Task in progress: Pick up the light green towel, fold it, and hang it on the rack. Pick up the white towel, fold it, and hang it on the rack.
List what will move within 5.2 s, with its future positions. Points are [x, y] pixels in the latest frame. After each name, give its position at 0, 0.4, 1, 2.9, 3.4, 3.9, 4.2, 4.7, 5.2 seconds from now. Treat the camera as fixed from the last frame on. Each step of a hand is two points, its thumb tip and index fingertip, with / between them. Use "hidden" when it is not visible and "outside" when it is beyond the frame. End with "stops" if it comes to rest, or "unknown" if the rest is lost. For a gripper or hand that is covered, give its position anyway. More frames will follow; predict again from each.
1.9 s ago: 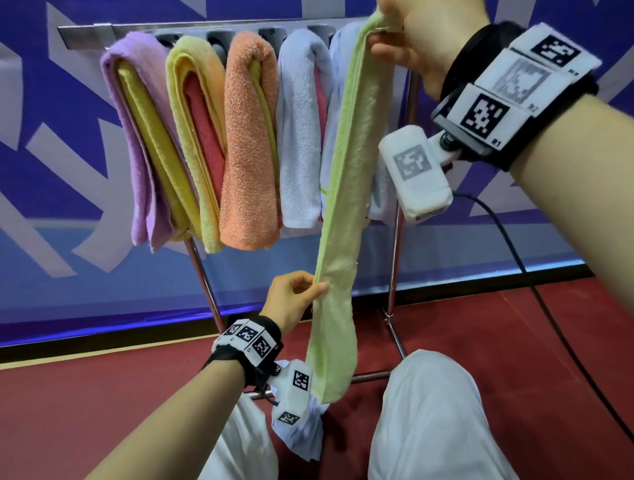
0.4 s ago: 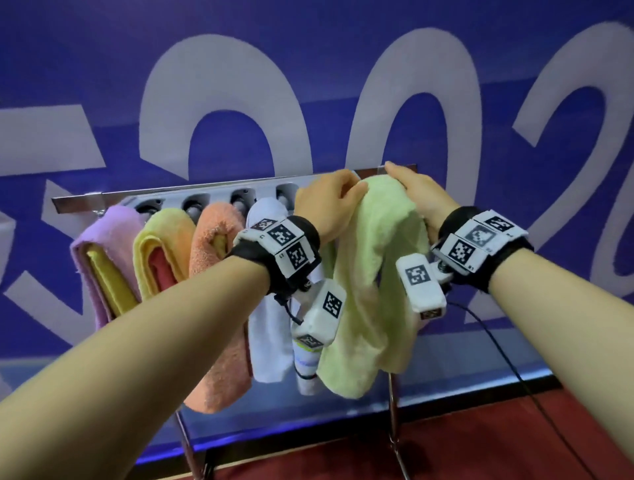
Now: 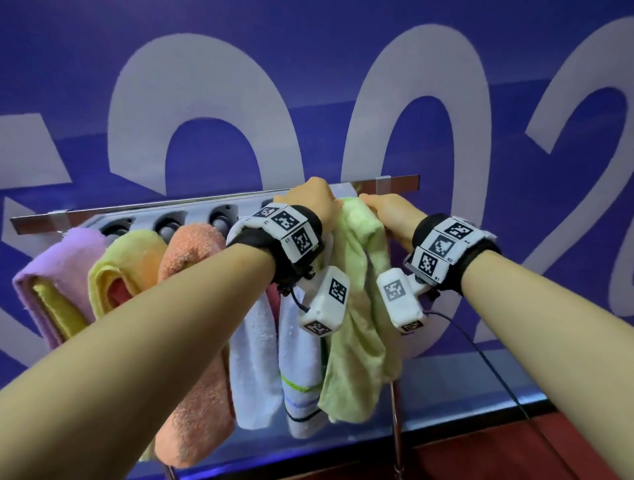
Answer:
light green towel: [361, 307] [353, 306] [343, 405] stops
left hand: [340, 199]/[332, 208] [324, 206]/[324, 208] [330, 213]/[337, 195] unknown
right hand: [357, 197]/[358, 209] [348, 207]/[349, 228] [396, 223]/[393, 227] outside outside outside outside outside outside

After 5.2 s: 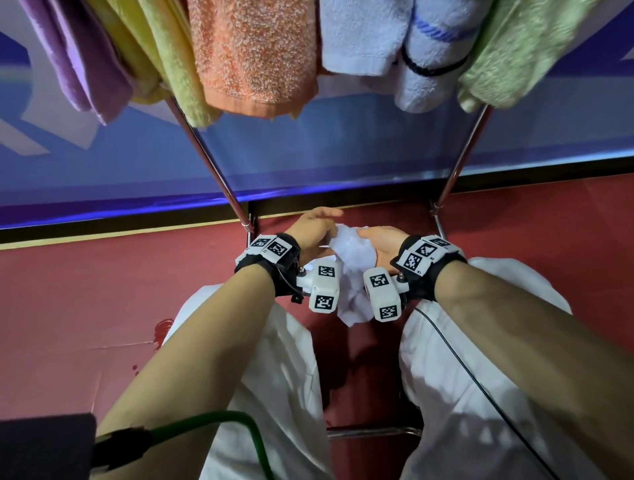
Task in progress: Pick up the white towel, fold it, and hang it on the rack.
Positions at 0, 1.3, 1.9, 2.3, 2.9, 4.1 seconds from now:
white towel: [352, 272] [346, 243] [341, 247] [340, 251] [335, 247] [338, 251]
left hand: [329, 238]/[342, 219] [291, 190]/[290, 211] [330, 233]/[336, 237] [350, 240]/[340, 236] [329, 223]/[339, 219] [327, 242]/[329, 236]
right hand: [353, 237]/[346, 240] [402, 231]/[403, 240] [373, 225]/[360, 225] [368, 225]/[355, 224] [392, 248]/[392, 248] [353, 232]/[357, 239]

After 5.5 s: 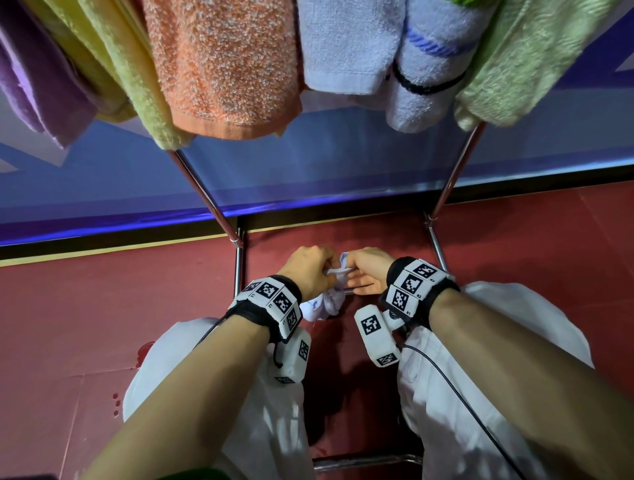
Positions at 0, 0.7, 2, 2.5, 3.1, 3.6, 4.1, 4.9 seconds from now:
white towel: [329, 297] [323, 289] [373, 263] [396, 307] [412, 267] [440, 164] [465, 118] [345, 256]
left hand: [331, 278]/[334, 267] [317, 269]/[322, 261] [343, 179]/[315, 125] [365, 230]/[396, 174] [366, 220]/[355, 172] [368, 263]/[373, 243] [332, 230]/[306, 268] [384, 117]/[331, 183]
right hand: [344, 267]/[343, 270] [358, 256]/[348, 262] [367, 78]/[381, 118] outside unknown

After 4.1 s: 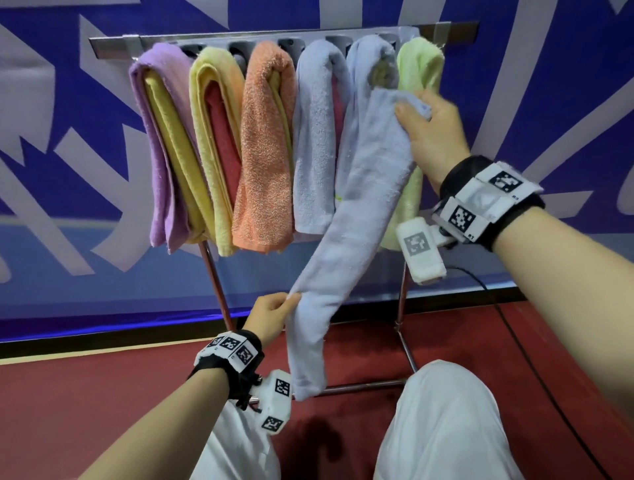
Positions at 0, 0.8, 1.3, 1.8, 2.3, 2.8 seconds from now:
white towel: [345, 242] [309, 302] [389, 166] [420, 135] [401, 145] [400, 146]
left hand: [305, 293]/[291, 318] [322, 242]/[304, 268] [379, 117]/[367, 154] outside/[420, 26] [406, 22]/[395, 39] [389, 65]/[391, 43]
right hand: [395, 106]/[394, 121] [309, 234]/[306, 257] [394, 121]/[388, 142] [457, 13]/[436, 27] [418, 41]/[415, 57] [413, 50]/[422, 64]

